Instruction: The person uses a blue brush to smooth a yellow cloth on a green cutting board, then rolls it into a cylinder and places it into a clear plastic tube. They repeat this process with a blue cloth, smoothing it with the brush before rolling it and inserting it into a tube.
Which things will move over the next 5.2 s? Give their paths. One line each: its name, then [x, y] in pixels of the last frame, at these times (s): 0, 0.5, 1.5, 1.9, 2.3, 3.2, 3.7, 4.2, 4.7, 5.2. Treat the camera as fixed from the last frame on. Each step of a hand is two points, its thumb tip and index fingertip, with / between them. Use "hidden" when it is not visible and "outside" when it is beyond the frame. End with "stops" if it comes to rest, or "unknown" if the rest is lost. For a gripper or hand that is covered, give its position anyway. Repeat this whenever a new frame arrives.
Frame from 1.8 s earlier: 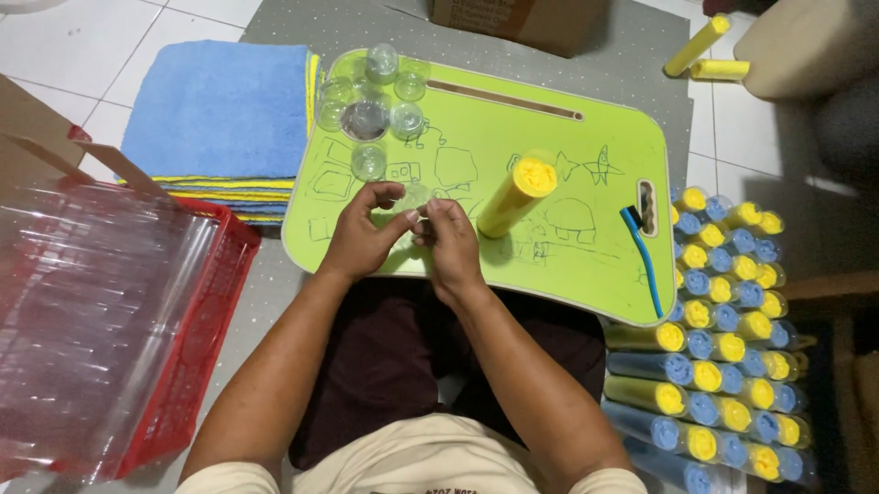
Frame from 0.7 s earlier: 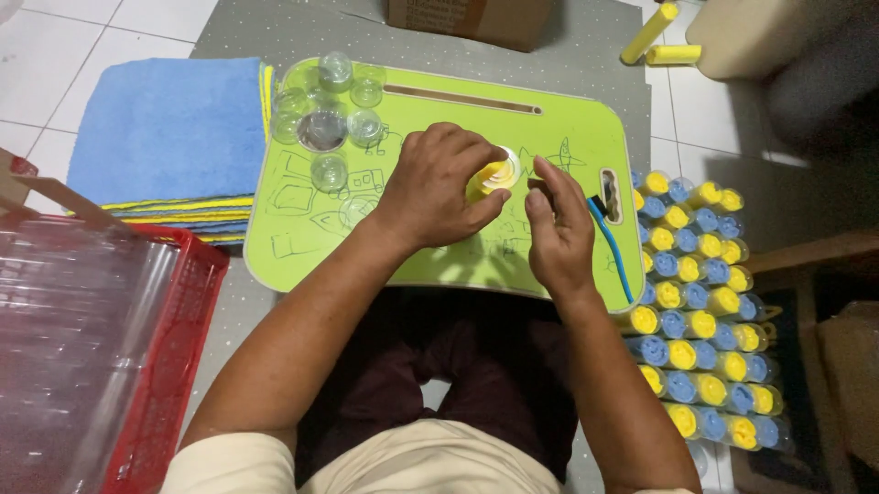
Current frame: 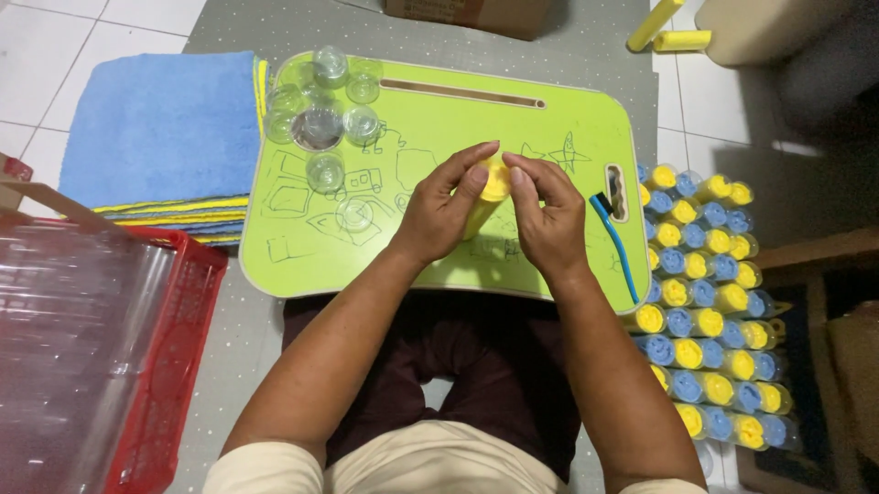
clear tube with rolled yellow cloth: [486, 196] [486, 188] outside outside [720, 465] [722, 460] [719, 458] [722, 463] [733, 463] [729, 459]
clear plastic cap: [493, 178] [495, 174] outside outside [734, 468] [733, 464] [727, 460] [729, 465] [739, 465] [732, 459]
left hand: [480, 172]/[494, 147] [475, 166]/[480, 131] [828, 484]/[840, 470] [692, 475]/[721, 456] [691, 475]/[717, 455] [698, 478]/[710, 457] [702, 477]/[720, 465] [707, 483]/[715, 466] [710, 484]/[714, 466] [676, 423]/[696, 398]
right hand: [518, 172]/[508, 151] [477, 203]/[506, 157] outside outside [713, 476]/[760, 463] [706, 480]/[769, 462] [709, 467]/[756, 456] [710, 480]/[754, 462] [725, 482]/[740, 465] [702, 400]/[707, 387]

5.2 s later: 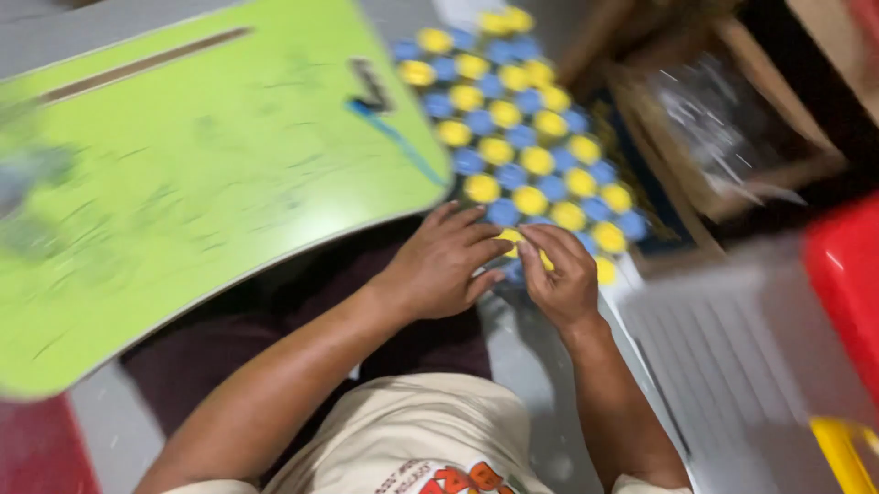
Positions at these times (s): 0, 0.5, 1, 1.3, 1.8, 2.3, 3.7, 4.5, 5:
blue cloth: hidden outside outside outside outside hidden [182, 160] stops
blue brush: [396, 140] [396, 140] [396, 140] [396, 140] [396, 140] [396, 140] [386, 123] [241, 256] [315, 201]
left hand: [501, 278]/[510, 246] outside outside outside outside unknown
right hand: [521, 243]/[520, 229] outside outside outside outside unknown

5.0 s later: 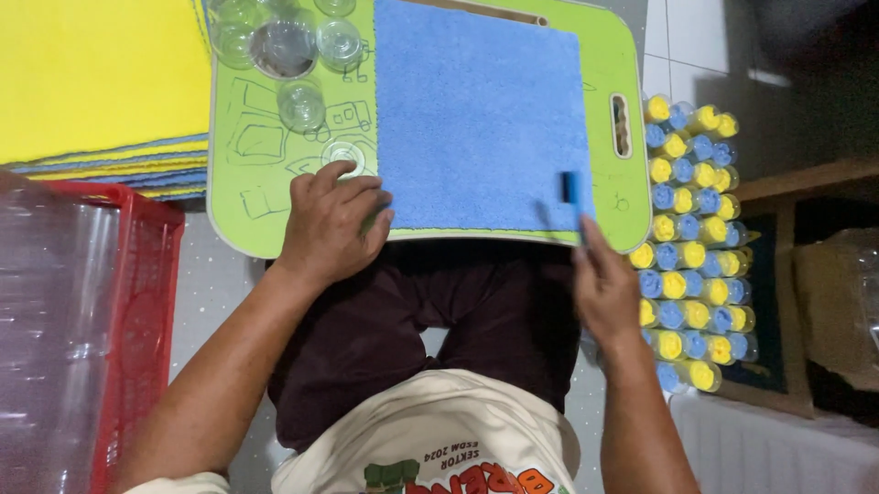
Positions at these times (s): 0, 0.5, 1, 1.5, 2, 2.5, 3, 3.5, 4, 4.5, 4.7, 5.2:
blue brush: [578, 215] [489, 208] [495, 180] [543, 199] [439, 163] [592, 199] [415, 148] [620, 179] [430, 134] [605, 142] [431, 116] [585, 147]
left hand: [391, 211]/[387, 203] [396, 209]/[384, 203] [397, 193]/[392, 176] [395, 196]/[383, 184] [396, 178]/[390, 167] [393, 179]/[390, 166] [392, 161]/[389, 154] [393, 161]/[391, 154] [390, 146]/[388, 137] [393, 143]/[391, 133] [391, 127]/[387, 120] [388, 130]/[384, 123]
right hand: [583, 255]/[579, 218] [509, 245]/[497, 215] [518, 224]/[504, 190] [558, 237]/[549, 206] [471, 204]/[451, 175] [600, 231]/[596, 198] [442, 185]/[423, 155] [619, 210]/[617, 180] [456, 168]/[435, 139] [604, 181]/[600, 148] [458, 154]/[441, 123] [594, 183]/[587, 154]

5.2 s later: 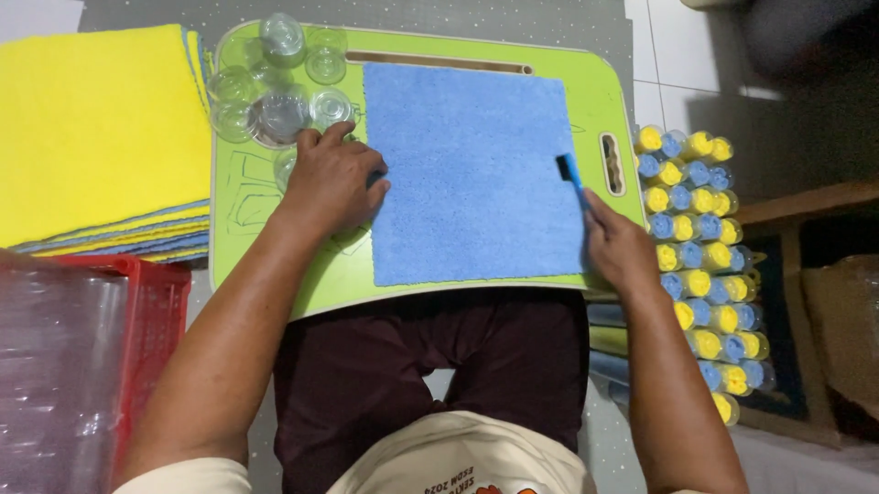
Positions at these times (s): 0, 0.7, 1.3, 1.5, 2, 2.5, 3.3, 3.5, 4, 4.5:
blue brush: [578, 188] [470, 163] [433, 140] [423, 144] [582, 134] [456, 134] [417, 117] [518, 130] [436, 96] [565, 114]
left hand: [383, 184]/[379, 177] [380, 168]/[377, 162] [388, 152]/[381, 143] [389, 154]/[379, 144] [387, 146]/[378, 143] [390, 144]/[378, 136] [385, 130]/[376, 125] [384, 128]/[377, 122] [391, 115]/[383, 111] [388, 115]/[376, 108]
right hand: [590, 223]/[581, 194] [489, 196]/[476, 171] [459, 176]/[442, 144] [447, 177]/[430, 146] [584, 168]/[581, 138] [476, 164]/[460, 137] [440, 150]/[424, 121] [529, 155]/[519, 130] [461, 135]/[447, 104] [572, 134]/[567, 113]

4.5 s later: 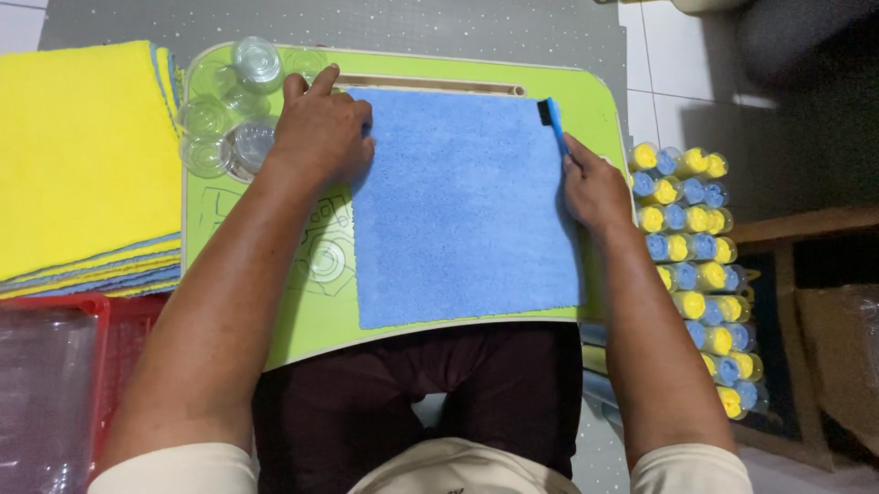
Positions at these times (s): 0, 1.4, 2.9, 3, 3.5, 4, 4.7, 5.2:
blue cloth: [464, 206] [466, 228] [466, 167] [465, 169] [502, 210] [523, 211] [518, 204] [518, 204]
blue brush: [560, 137] [614, 265] stops
left hand: [375, 140]/[362, 131] [388, 344]/[382, 337] [430, 156]/[417, 136] [446, 180]/[425, 148] [482, 177]/[500, 148] [531, 173]/[519, 134] [473, 216]/[464, 184] outside
right hand: [568, 157]/[563, 133] [561, 323]/[560, 317] [551, 142]/[547, 132] [556, 147]/[553, 141] [573, 280]/[557, 259] [485, 289]/[481, 250] [452, 281]/[444, 256] [134, 456]/[98, 428]

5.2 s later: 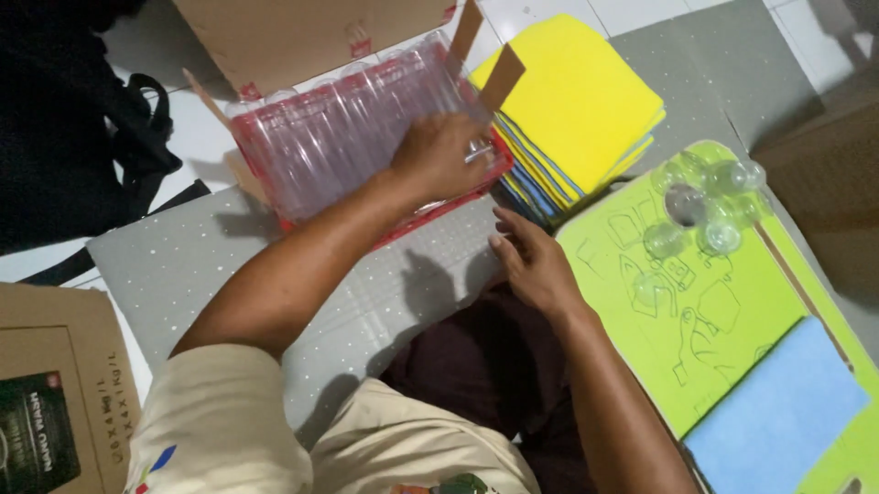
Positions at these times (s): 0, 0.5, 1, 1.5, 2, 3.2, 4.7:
empty clear plastic tube: hidden [458, 99] [502, 106] [722, 323] [689, 308] [693, 317] [693, 317]
left hand: [487, 160]/[494, 143] [440, 53]/[425, 46] [504, 58]/[495, 34] [751, 313]/[759, 264] [740, 312]/[762, 269] [750, 454]/[741, 436] [783, 439]/[800, 421]
right hand: [494, 240]/[495, 210] [448, 167]/[462, 135] [487, 196]/[496, 161] [630, 375]/[682, 351] [664, 421]/[712, 395] outside [797, 434]/[804, 413]

